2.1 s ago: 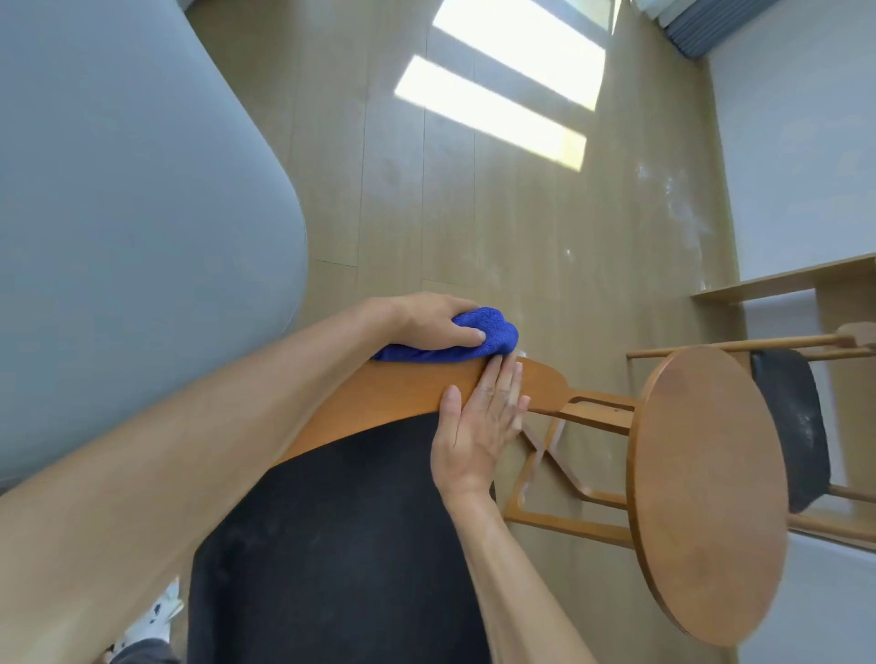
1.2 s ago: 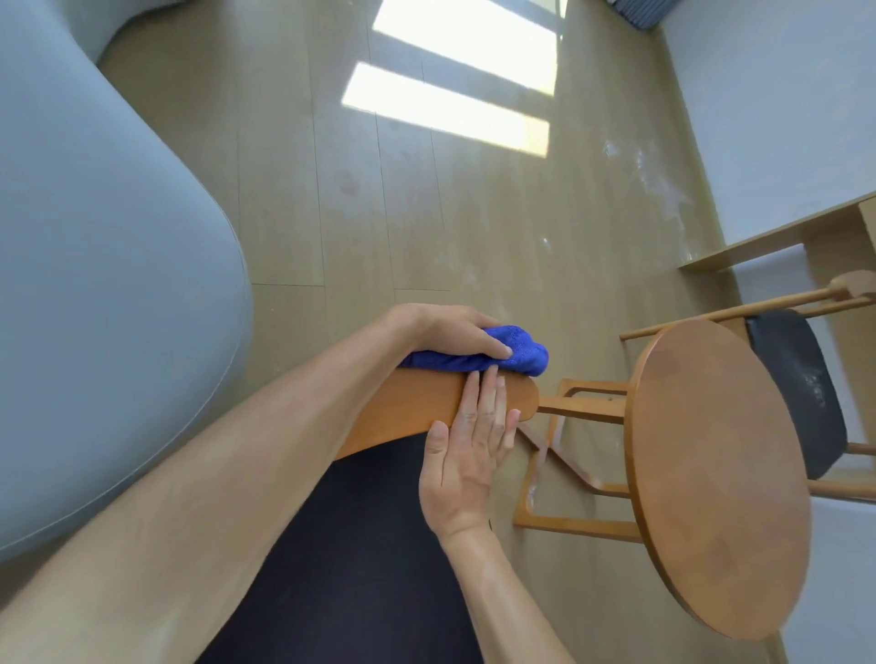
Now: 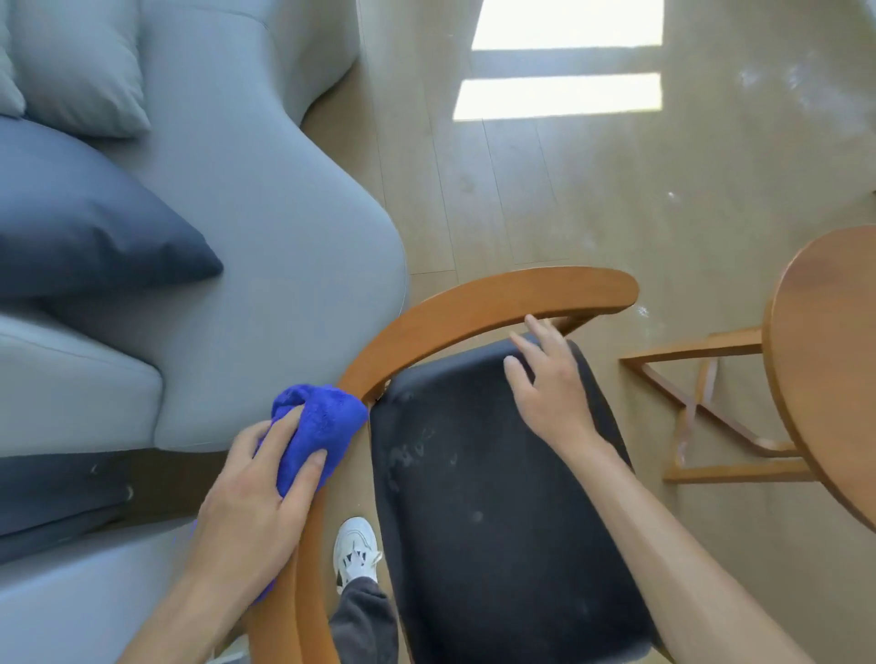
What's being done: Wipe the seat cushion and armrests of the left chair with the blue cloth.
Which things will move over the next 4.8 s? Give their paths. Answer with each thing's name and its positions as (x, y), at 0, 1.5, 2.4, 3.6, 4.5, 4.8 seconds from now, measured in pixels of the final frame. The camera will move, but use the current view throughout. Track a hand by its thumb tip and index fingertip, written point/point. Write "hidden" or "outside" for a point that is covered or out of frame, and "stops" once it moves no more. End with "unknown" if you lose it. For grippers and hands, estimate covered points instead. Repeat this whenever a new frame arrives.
blue cloth: (312, 438) (551, 552) (487, 469) (516, 507) (557, 540) (581, 375)
left hand: (318, 454)/(313, 412) (489, 573)/(507, 531) (398, 488)/(381, 461) (443, 521)/(416, 500) stops
right hand: (510, 355)/(509, 330) (600, 549)/(575, 522) (490, 522)/(457, 481) (533, 503)/(492, 509) (574, 535)/(536, 537) (591, 377)/(571, 356)

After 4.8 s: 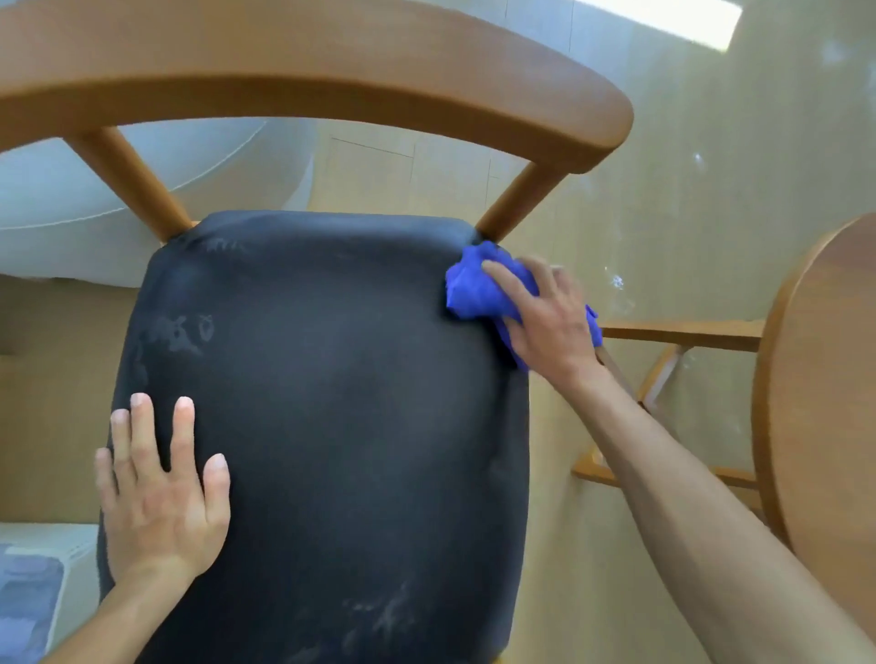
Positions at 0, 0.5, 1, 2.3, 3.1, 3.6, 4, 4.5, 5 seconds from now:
blue cloth: (501, 296) (484, 472) (418, 353) (214, 250) (126, 406) (343, 274) (263, 564) (439, 372) (454, 554)
left hand: (211, 457)/(176, 405) (215, 453)/(177, 402) (207, 455)/(174, 402) (201, 450)/(176, 404) (145, 530)/(113, 497) (159, 548)/(122, 496) (154, 548)/(126, 492) (159, 548)/(130, 496) (269, 575)/(212, 541)
right hand: (514, 304)/(495, 262) (503, 497)/(481, 454) (434, 349)/(414, 304) (211, 289)/(213, 224) (158, 442)/(102, 407) (363, 306)/(343, 252) (306, 584)/(240, 563) (473, 395)/(432, 352) (507, 557)/(448, 571)

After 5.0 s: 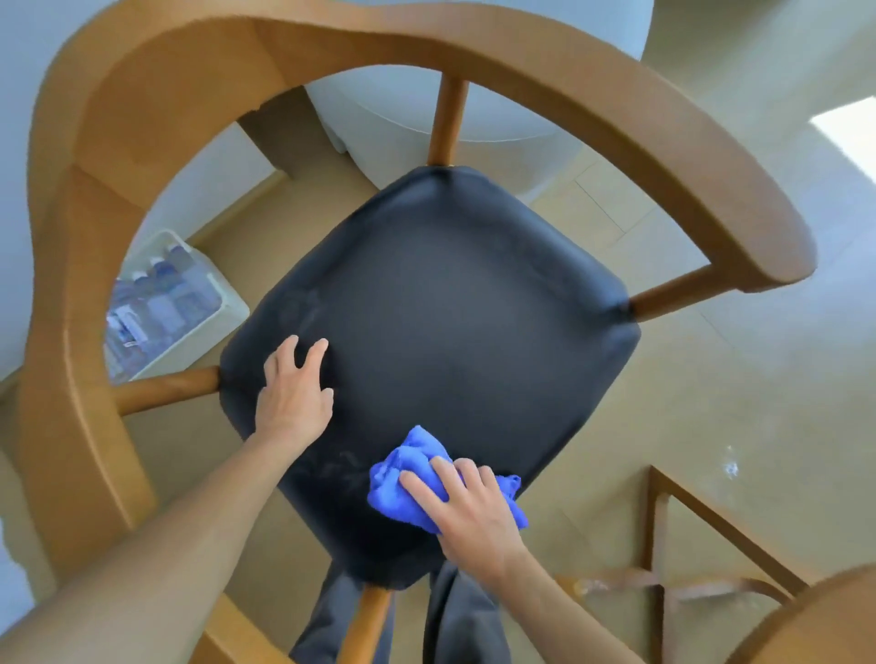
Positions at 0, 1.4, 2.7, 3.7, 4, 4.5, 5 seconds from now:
blue cloth: (427, 485) (441, 366) (352, 539) (394, 559) (516, 447) (519, 353) (437, 433)
left hand: (325, 384)/(317, 337) (271, 359)/(253, 327) (288, 324)/(300, 295) (301, 337)/(301, 292) (329, 345)/(300, 297) (344, 375)/(321, 328) (337, 388)/(397, 329)
right hand: (458, 524)/(415, 489) (479, 375)/(420, 350) (370, 551)/(329, 562) (410, 570)/(392, 581) (545, 440)/(505, 435) (518, 392)/(522, 343) (431, 450)/(437, 353)

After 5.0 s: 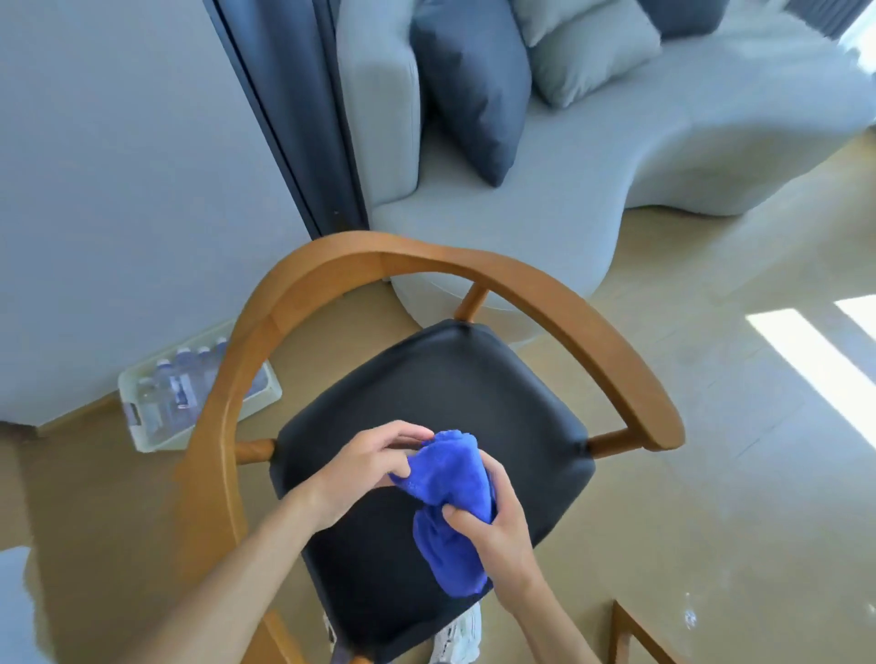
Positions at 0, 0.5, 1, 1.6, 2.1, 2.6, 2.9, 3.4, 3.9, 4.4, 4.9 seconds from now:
blue cloth: (452, 504) (494, 500) hidden hidden hidden hidden hidden hidden hidden hidden hidden
left hand: (405, 469)/(438, 442) (484, 415)/(514, 394) unknown
right hand: (446, 515)/(456, 459) (517, 564)/(664, 291) unknown

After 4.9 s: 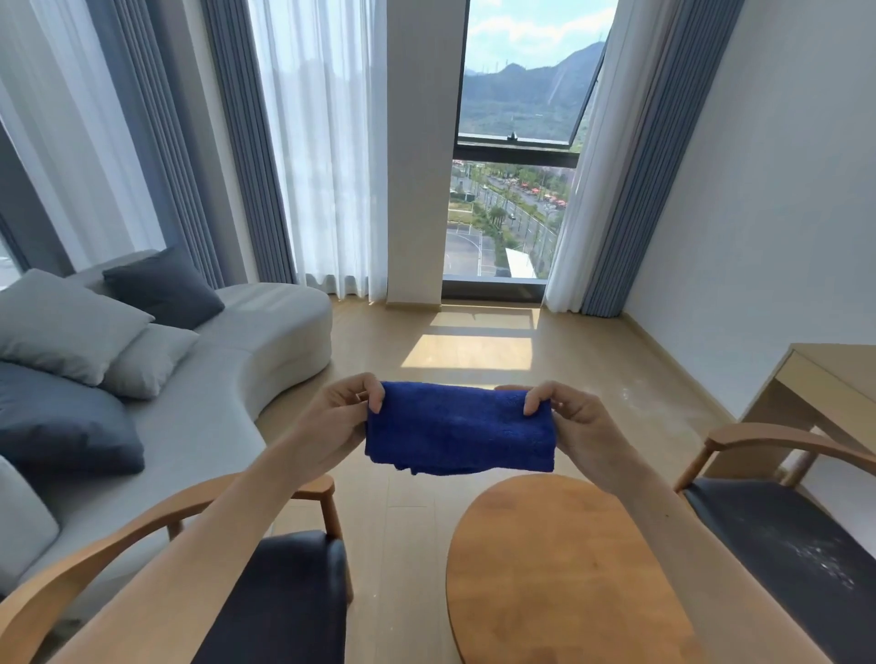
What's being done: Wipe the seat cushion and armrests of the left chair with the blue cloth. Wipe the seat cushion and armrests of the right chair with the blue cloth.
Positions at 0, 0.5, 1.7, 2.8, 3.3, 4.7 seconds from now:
blue cloth: (460, 429) (513, 469) (838, 635) outside outside (766, 493)
left hand: (375, 412)/(377, 414) (474, 438)/(462, 413) (845, 626)/(820, 597) outside outside (765, 551)/(737, 536)
right hand: (533, 416)/(526, 418) (565, 465)/(573, 446) outside outside outside (782, 504)/(756, 479)

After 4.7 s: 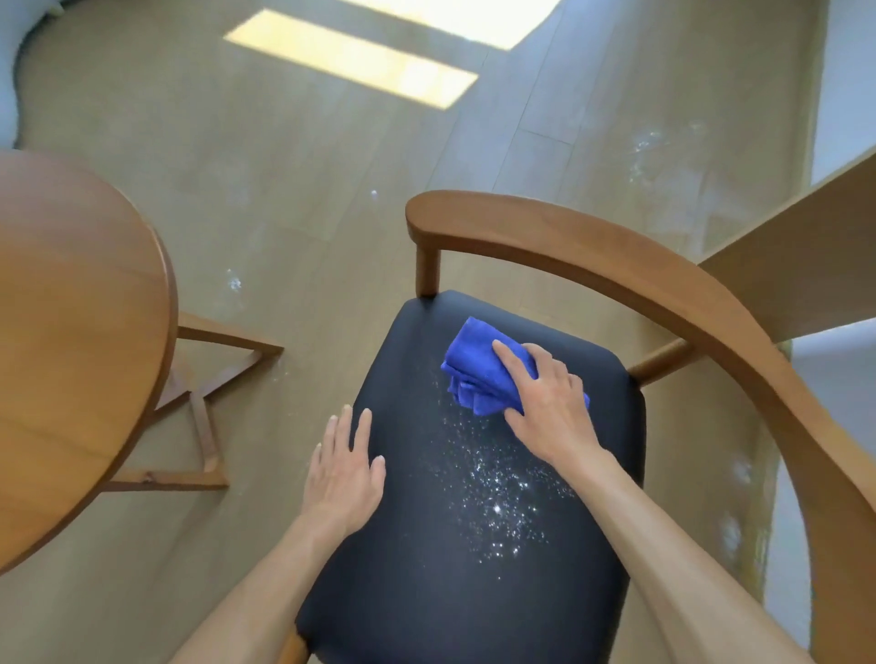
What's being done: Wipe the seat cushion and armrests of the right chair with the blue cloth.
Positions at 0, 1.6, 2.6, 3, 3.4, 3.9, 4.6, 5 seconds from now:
blue cloth: (495, 370) (621, 385) (608, 451) (558, 512) outside (601, 468) (474, 379) (509, 360)
left hand: (376, 448)/(361, 403) (378, 454)/(373, 413) (377, 449)/(372, 406) (377, 448)/(372, 403) (375, 445)/(373, 404) (376, 446)/(373, 403) (386, 474)/(375, 425) (384, 475)/(369, 428)
right hand: (510, 401)/(502, 339) (618, 417)/(612, 377) (625, 474)/(600, 438) (557, 553)/(549, 500) outside (572, 494)/(600, 448) (463, 400)/(470, 361) (524, 387)/(505, 354)

